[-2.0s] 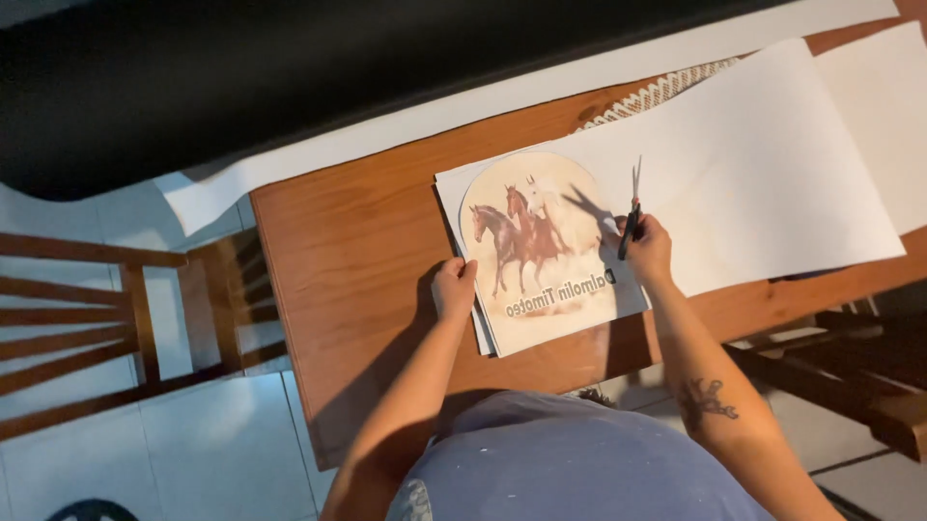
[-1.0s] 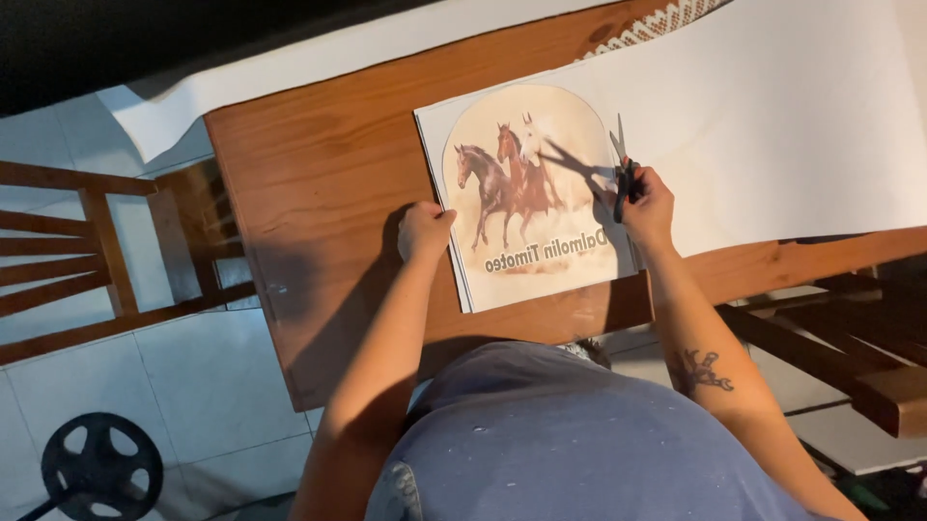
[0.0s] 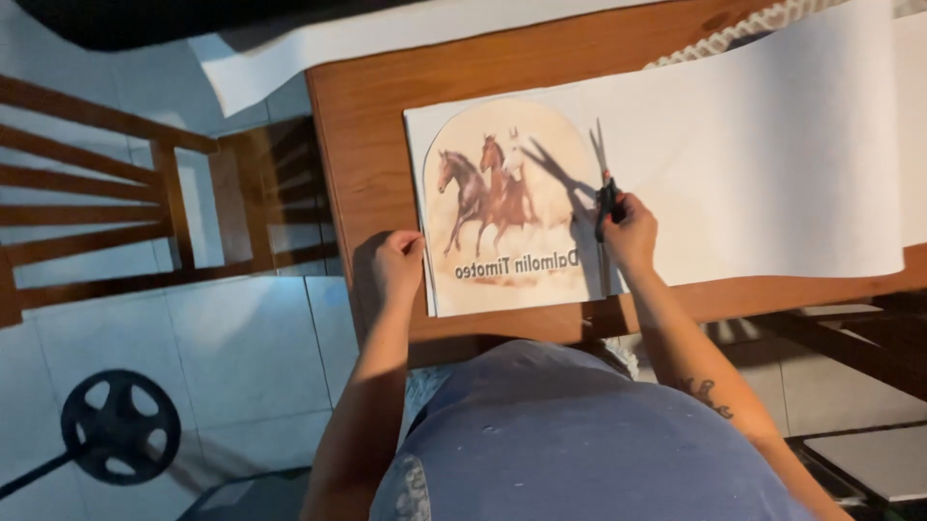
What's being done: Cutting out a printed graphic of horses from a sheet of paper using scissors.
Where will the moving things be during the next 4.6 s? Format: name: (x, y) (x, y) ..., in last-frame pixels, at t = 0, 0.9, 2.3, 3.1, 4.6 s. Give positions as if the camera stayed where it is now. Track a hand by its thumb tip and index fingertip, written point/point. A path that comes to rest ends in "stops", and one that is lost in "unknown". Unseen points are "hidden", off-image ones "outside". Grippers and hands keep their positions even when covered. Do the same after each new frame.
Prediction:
black-handled scissors: (605, 188) (607, 191) (651, 186) (626, 359) (606, 318)
left hand: (421, 240)/(418, 237) (424, 230)/(417, 227) (426, 242)/(418, 227) (583, 252)/(590, 225) (582, 256)/(587, 207)
right hand: (606, 215)/(611, 205) (595, 205)/(603, 209) (614, 200)/(630, 214) (608, 374)/(620, 391) (600, 339)/(604, 362)

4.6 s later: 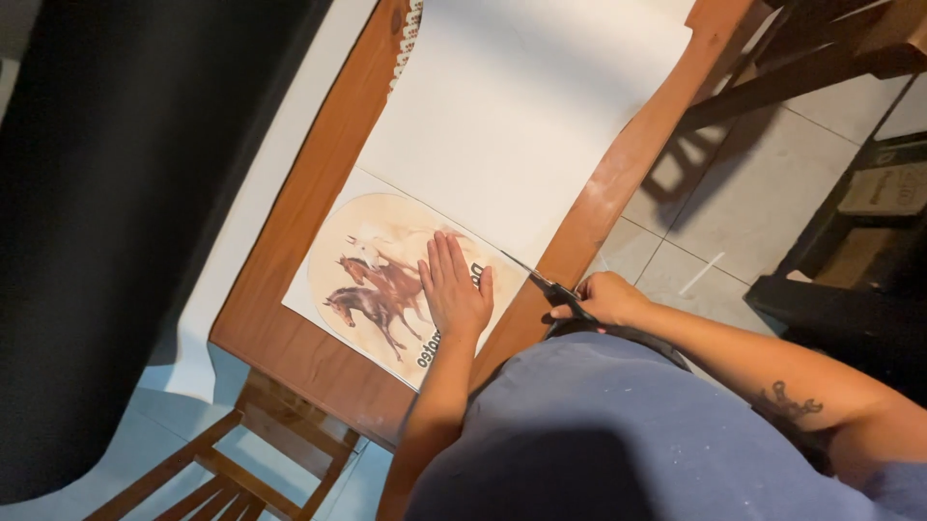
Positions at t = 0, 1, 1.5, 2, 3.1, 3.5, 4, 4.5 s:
black-handled scissors: (550, 289) (528, 272) (521, 268) (509, 259) (501, 256) (494, 252) (481, 246) (469, 239)
left hand: (489, 266)/(451, 237) (485, 267)/(448, 238) (483, 267)/(448, 238) (482, 266)/(446, 238) (486, 263)/(451, 240) (515, 283)/(505, 249) (522, 283)/(510, 257) (521, 282)/(502, 282)
right hand: (561, 310)/(582, 320) (529, 297)/(550, 307) (519, 294)/(540, 303) (512, 285)/(538, 290) (509, 265)/(519, 283) (508, 264)/(520, 282) (484, 265)/(507, 273) (477, 257)/(489, 260)

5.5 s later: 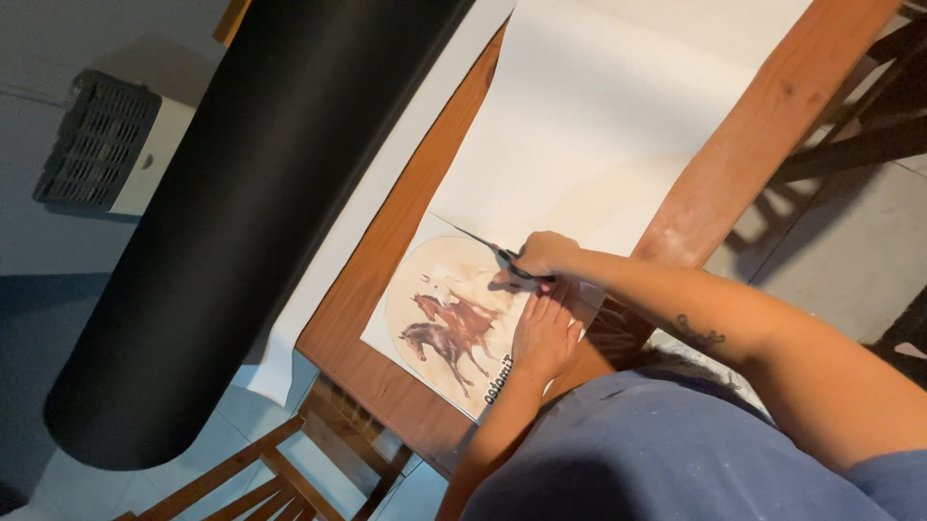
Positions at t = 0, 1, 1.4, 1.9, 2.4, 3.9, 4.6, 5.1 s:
black-handled scissors: (503, 256) (477, 243) (463, 237) (457, 212) (504, 264) (514, 275) (528, 221) (523, 227)
horse print stacked on white sheets: (466, 318) (467, 321) (466, 321) (467, 321) (474, 329) (432, 368) (477, 299) (473, 301)
left hand: (583, 321)/(563, 320) (575, 328)/(576, 288) (581, 325)/(577, 289) (560, 330)/(547, 312) (438, 381)/(449, 406) (360, 483)/(341, 473) (440, 351)/(413, 352) (432, 354)/(412, 352)
right hand: (508, 278)/(521, 278) (481, 259)/(500, 265) (469, 248)/(482, 260) (462, 234)/(478, 243) (532, 278)/(525, 264) (487, 340)/(489, 314) (548, 243)/(546, 231) (544, 248)/(542, 239)

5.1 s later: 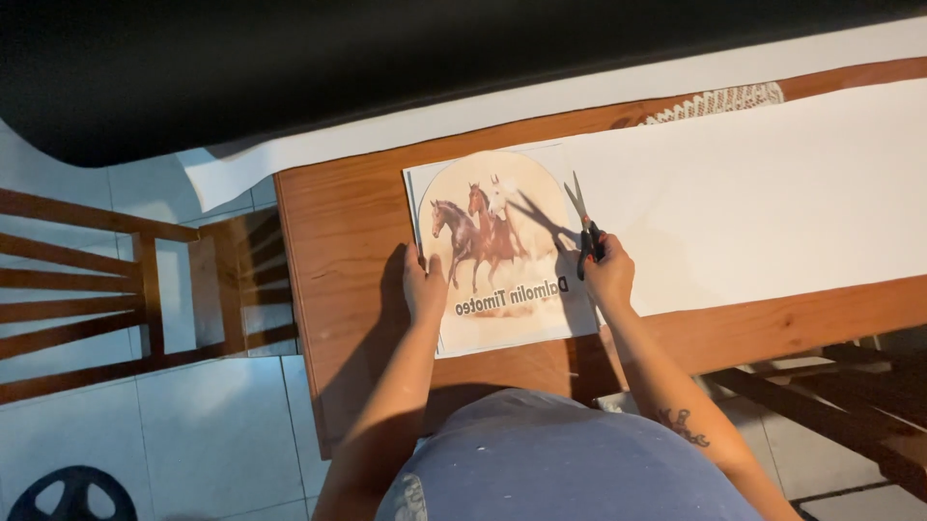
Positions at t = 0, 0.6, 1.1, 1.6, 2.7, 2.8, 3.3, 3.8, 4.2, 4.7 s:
black-handled scissors: (587, 230) (600, 224) (597, 201) (587, 195) (601, 235) (608, 232) (605, 242) (634, 245) (658, 362) (619, 247)
left hand: (435, 257)/(413, 243) (389, 246)/(408, 245) (388, 229)/(409, 227) (393, 224)/(413, 221) (393, 264)/(411, 268) (390, 275)/(407, 280) (399, 298)/(417, 305) (409, 296)/(417, 293) (423, 299)/(422, 291) (408, 266)/(416, 260)
right hand: (587, 259)/(591, 251) (582, 251)/(594, 247) (577, 225)/(590, 220) (569, 220)/(585, 213) (587, 259)/(595, 260) (591, 261)/(600, 263) (592, 267)/(600, 268) (608, 264)/(618, 275) (642, 382)/(652, 394) (594, 266)/(609, 259)

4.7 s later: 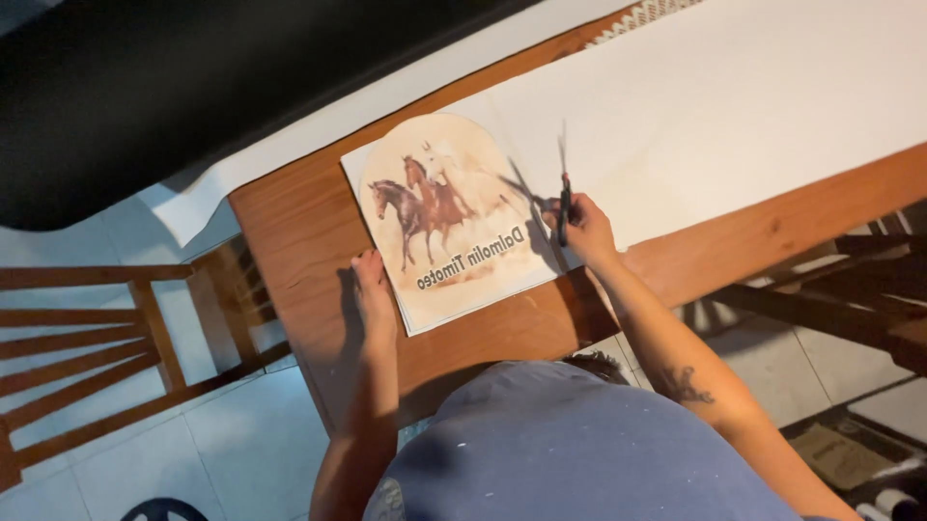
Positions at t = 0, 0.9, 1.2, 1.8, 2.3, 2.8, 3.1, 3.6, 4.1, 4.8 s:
black-handled scissors: (565, 192) (541, 195) (540, 188) (546, 184) (542, 184) (541, 188) (534, 185) (537, 179) (529, 186) (523, 194)
left hand: (354, 259)/(370, 252) (348, 257)/(368, 248) (350, 255)/(372, 245) (356, 250)/(374, 241) (347, 249)/(366, 241) (348, 252)/(364, 246) (374, 249)/(376, 248) stops
right hand: (543, 218)/(559, 207) (542, 223)/(545, 215) (544, 215)/(545, 208) (535, 209)/(545, 209) (528, 216)/(540, 214) (531, 214)/(539, 212) (533, 212)/(538, 209) (525, 208)/(534, 208) (515, 219)/(527, 210) (513, 225)/(525, 211)

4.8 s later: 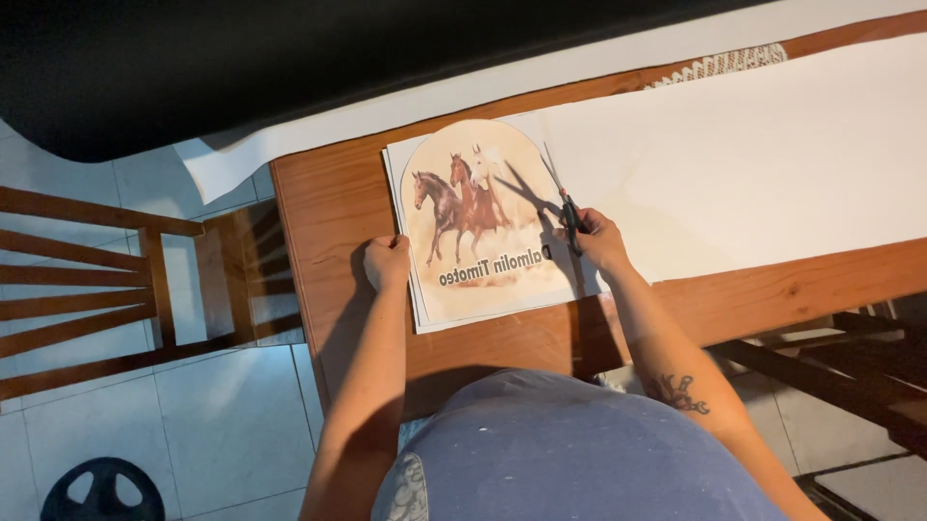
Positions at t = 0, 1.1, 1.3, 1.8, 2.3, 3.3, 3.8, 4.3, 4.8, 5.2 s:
black-handled scissors: (566, 205) (640, 325) (647, 293) (557, 224) (630, 296) (595, 327) (604, 327) (604, 314) (601, 300) (597, 286)
horse print stacked on white sheets: (482, 223) (487, 218) (483, 218) (477, 219) (499, 216) (488, 210) (495, 213) stops
left hand: (405, 239)/(402, 244) (528, 275)/(523, 234) (461, 247)/(435, 222) (415, 243)/(392, 237) (516, 268)/(514, 228) (547, 268)/(547, 233) stops
right hand: (550, 234)/(564, 222) (621, 342)/(630, 349) (615, 306)/(625, 305) (558, 249)/(568, 228) (612, 317)/(631, 329) (582, 348)/(599, 366) (591, 346)/(603, 369) (590, 334)/(606, 357) (591, 316)/(601, 337) (587, 302)/(594, 323)

